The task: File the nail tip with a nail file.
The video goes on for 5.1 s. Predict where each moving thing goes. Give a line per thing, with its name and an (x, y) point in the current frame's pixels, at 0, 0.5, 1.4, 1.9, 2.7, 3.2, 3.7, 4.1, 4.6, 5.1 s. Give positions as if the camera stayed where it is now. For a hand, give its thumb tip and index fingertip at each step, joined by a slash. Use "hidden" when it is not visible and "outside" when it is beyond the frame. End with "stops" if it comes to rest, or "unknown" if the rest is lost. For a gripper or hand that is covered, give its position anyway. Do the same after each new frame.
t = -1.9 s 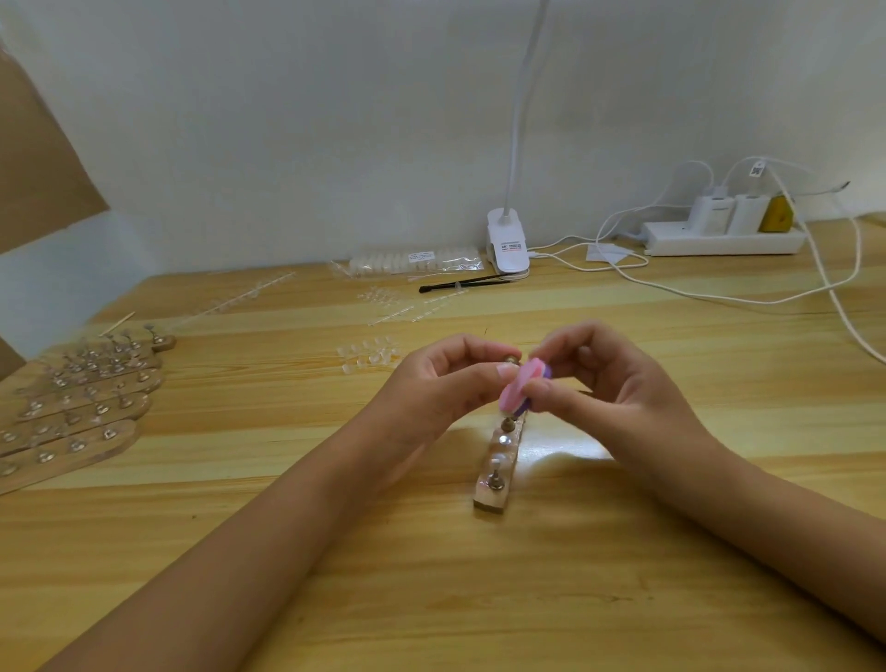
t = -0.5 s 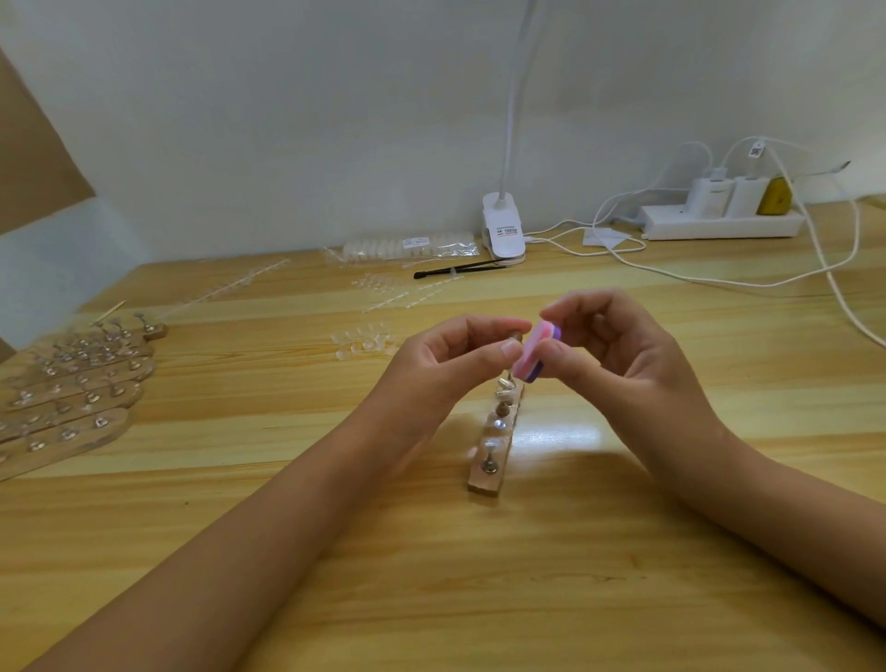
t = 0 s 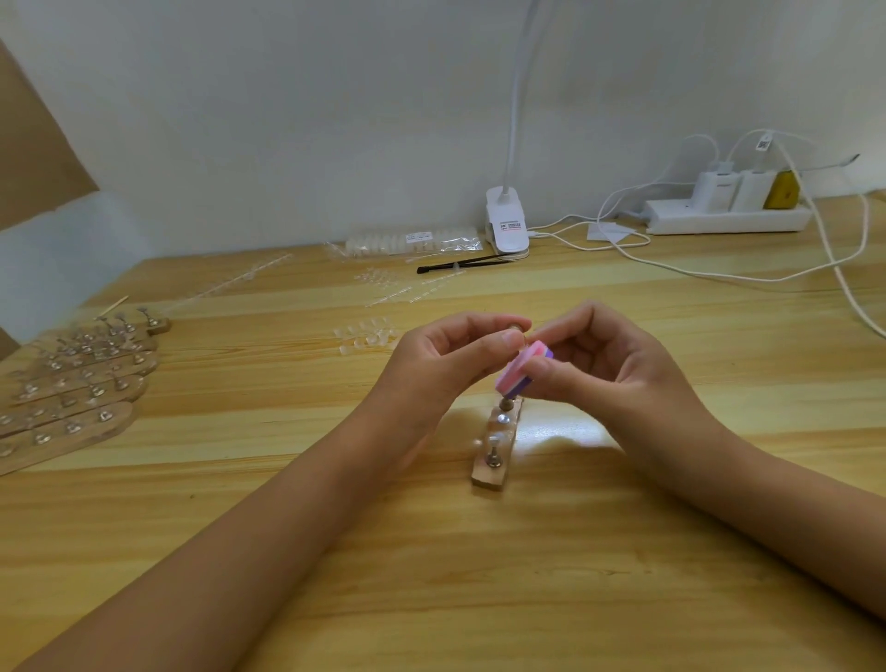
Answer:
pink and purple nail buffer: (523, 370) (537, 347) (518, 359) (534, 334) (516, 361) (526, 353) (548, 321) (526, 352) (522, 344) (557, 312)
right hand: (532, 362)/(533, 344) (550, 343)/(555, 324) (536, 352)/(539, 328) (544, 334)/(550, 314) (535, 354)/(539, 328) (544, 347)/(544, 322) (566, 319)/(560, 296) (545, 339)/(542, 317) (540, 343)/(548, 316) (584, 306)/(575, 274)

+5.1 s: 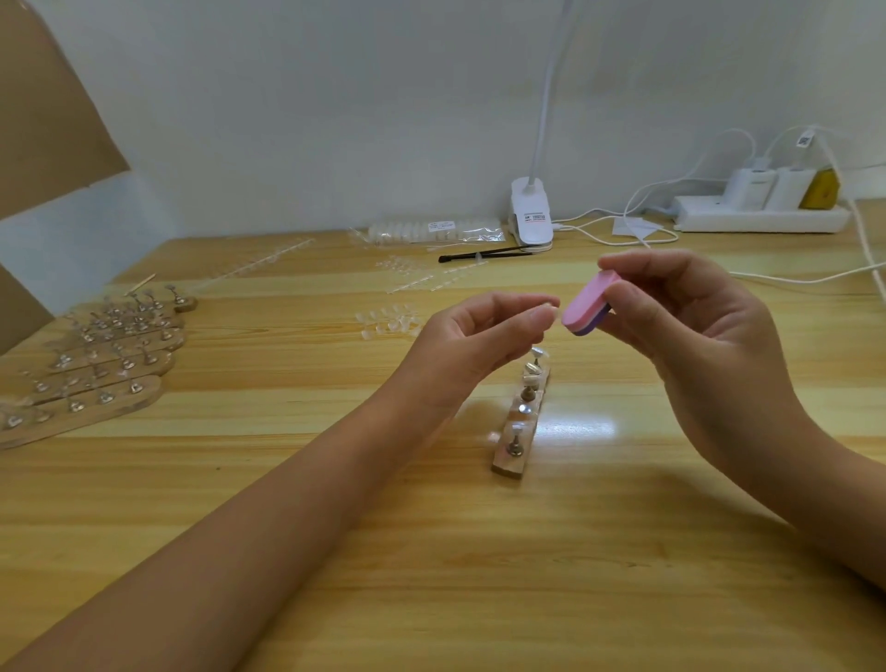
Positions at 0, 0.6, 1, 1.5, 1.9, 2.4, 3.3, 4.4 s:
pink and purple nail buffer: (590, 302) (583, 302) (593, 299) (575, 331) (570, 339) (572, 336) (574, 336) (599, 311)
wooden nail stand base strip: (522, 417) (522, 417) (522, 417) (522, 417) (522, 417) (522, 417) (522, 417) (536, 398)
metal stand with nail tip: hidden hidden hidden (512, 379) (516, 419) (543, 394) stops
left hand: (549, 316)/(562, 300) (546, 305)/(559, 308) (563, 328)/(571, 327) (505, 370)/(519, 381) (520, 401)/(527, 411) (533, 402)/(528, 395) (507, 345)/(519, 346) (547, 397)/(522, 388)
right hand: (619, 296)/(610, 264) (609, 302)/(612, 276) (626, 291)/(616, 261) (596, 317)/(580, 297) (590, 324)/(571, 307) (593, 320)/(573, 304) (594, 319)/(574, 302) (621, 291)/(602, 279)

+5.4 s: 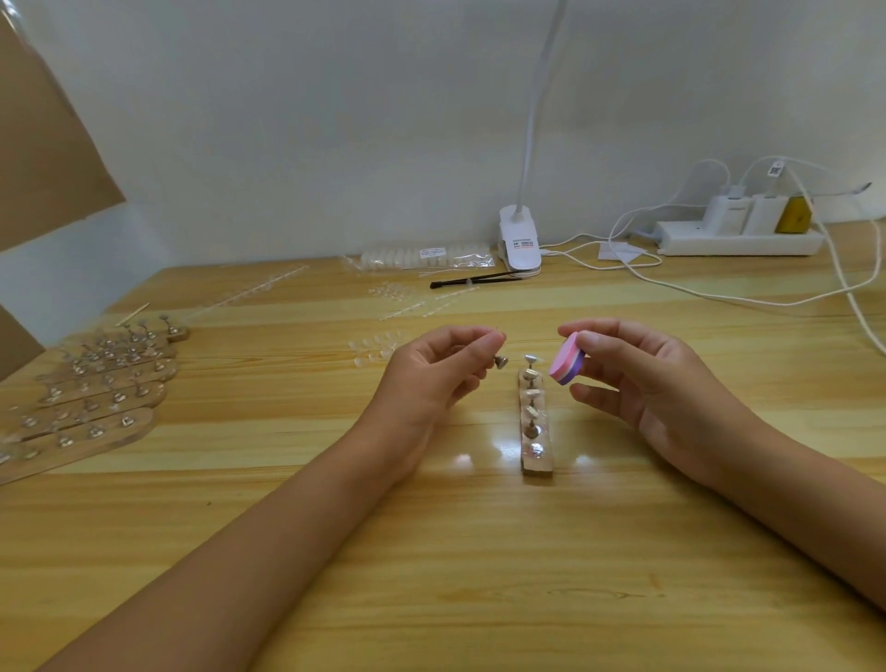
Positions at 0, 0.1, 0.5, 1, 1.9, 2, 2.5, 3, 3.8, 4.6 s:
pink and purple nail buffer: (568, 359) (567, 360) (555, 397) (538, 414) (538, 402) (538, 402) (553, 365) (545, 376) (558, 367) (572, 336)
metal stand with nail tip: (497, 360) (503, 356) (497, 338) (527, 353) hidden hidden hidden hidden hidden hidden
left hand: (505, 340)/(510, 336) (507, 341)/(520, 330) (490, 323)/(509, 303) (519, 335)/(539, 326) (538, 350)/(550, 327) (538, 347)/(547, 321) (527, 350)/(531, 348) (532, 360)/(533, 358) (540, 372)/(542, 367) (537, 357)/(528, 358)
right hand: (586, 341)/(557, 328) (585, 341)/(557, 327) (563, 369)/(533, 360) (549, 394)/(523, 376) (548, 390)/(533, 373) (548, 389)/(532, 371) (576, 358)/(560, 333) (565, 369)/(555, 344) (572, 350)/(548, 328) (590, 338)/(580, 315)

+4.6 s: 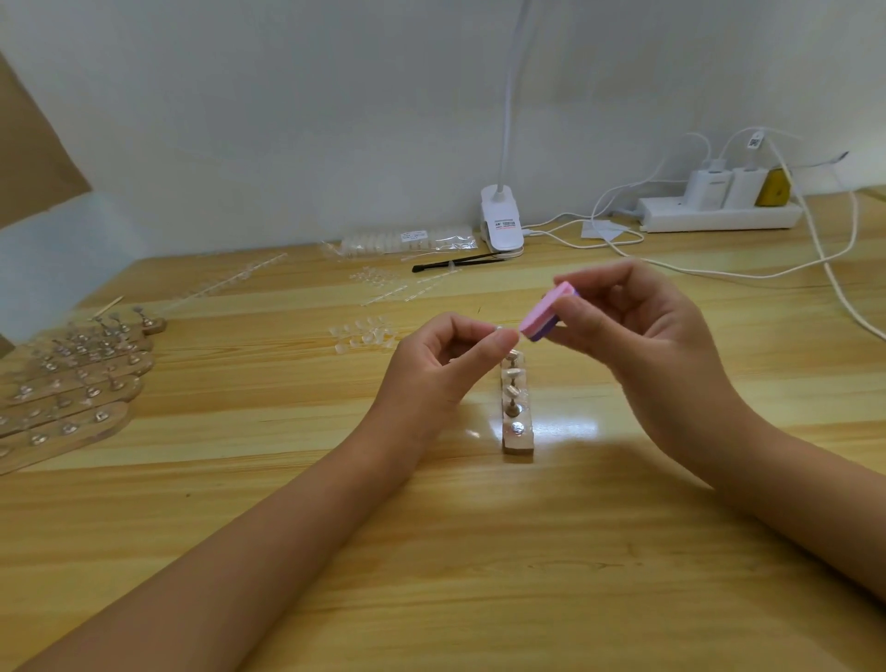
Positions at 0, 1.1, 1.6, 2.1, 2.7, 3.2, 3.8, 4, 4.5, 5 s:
pink and purple nail buffer: (547, 312) (535, 350) (537, 344) (540, 343) (533, 357) (518, 371) (545, 333) (549, 325) (539, 337) (526, 357)
left hand: (514, 335)/(506, 337) (515, 341)/(520, 348) (517, 329)/(519, 347) (521, 336)/(527, 351) (517, 340)/(520, 352) (504, 326)/(508, 352) (516, 344)/(525, 353) (519, 334)/(522, 351) (514, 347)/(532, 352) (514, 346)/(522, 362)
right hand: (564, 313)/(555, 290) (543, 338)/(530, 319) (544, 334)/(537, 317) (546, 329)/(538, 314) (538, 342)/(525, 331) (522, 367)/(518, 341) (548, 335)/(554, 303) (557, 324)/(559, 295) (546, 338)/(540, 304) (522, 362)/(538, 331)

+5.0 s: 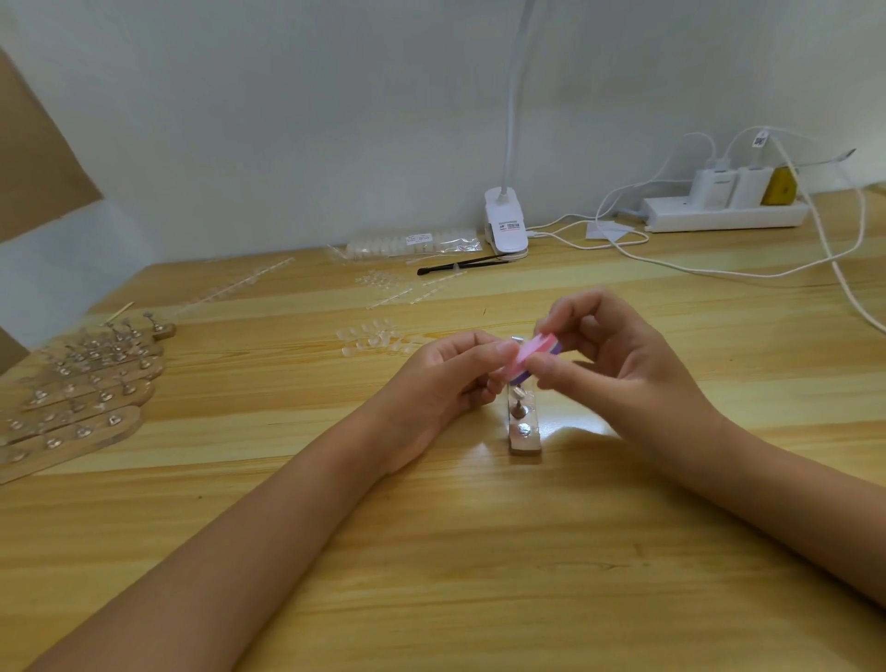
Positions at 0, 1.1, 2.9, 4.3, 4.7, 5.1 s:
right hand: (528, 364)/(544, 333) (539, 352)/(548, 316) unknown

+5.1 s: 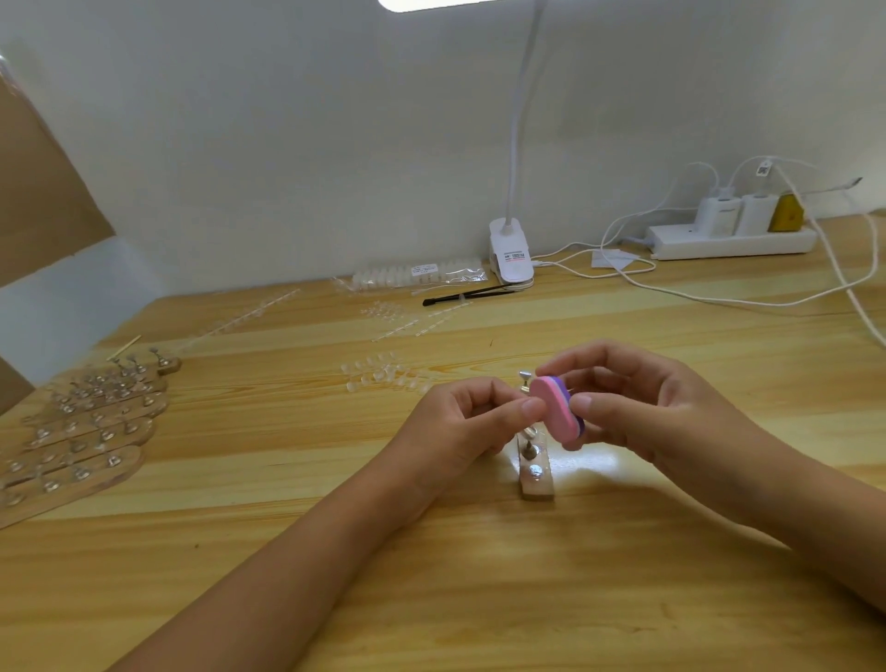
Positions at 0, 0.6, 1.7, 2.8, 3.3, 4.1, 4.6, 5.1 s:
pink and purple nail buffer: (556, 409) (557, 398) (556, 408) (560, 387) (551, 397) (549, 401) (554, 402) (555, 412)
left hand: (549, 406)/(542, 428) (547, 404)/(540, 424) (534, 388)/(527, 407) (545, 402)/(530, 422) (542, 401)/(529, 421) (535, 392)/(519, 419) (522, 373)/(520, 393) (531, 386)/(520, 410)
right hand: (570, 405)/(537, 378) (573, 398)/(543, 364) (559, 412)/(535, 383) (577, 402)/(558, 352) (571, 409)/(544, 359) (568, 410)/(540, 362) (571, 415)/(548, 369) (557, 413)/(537, 381)

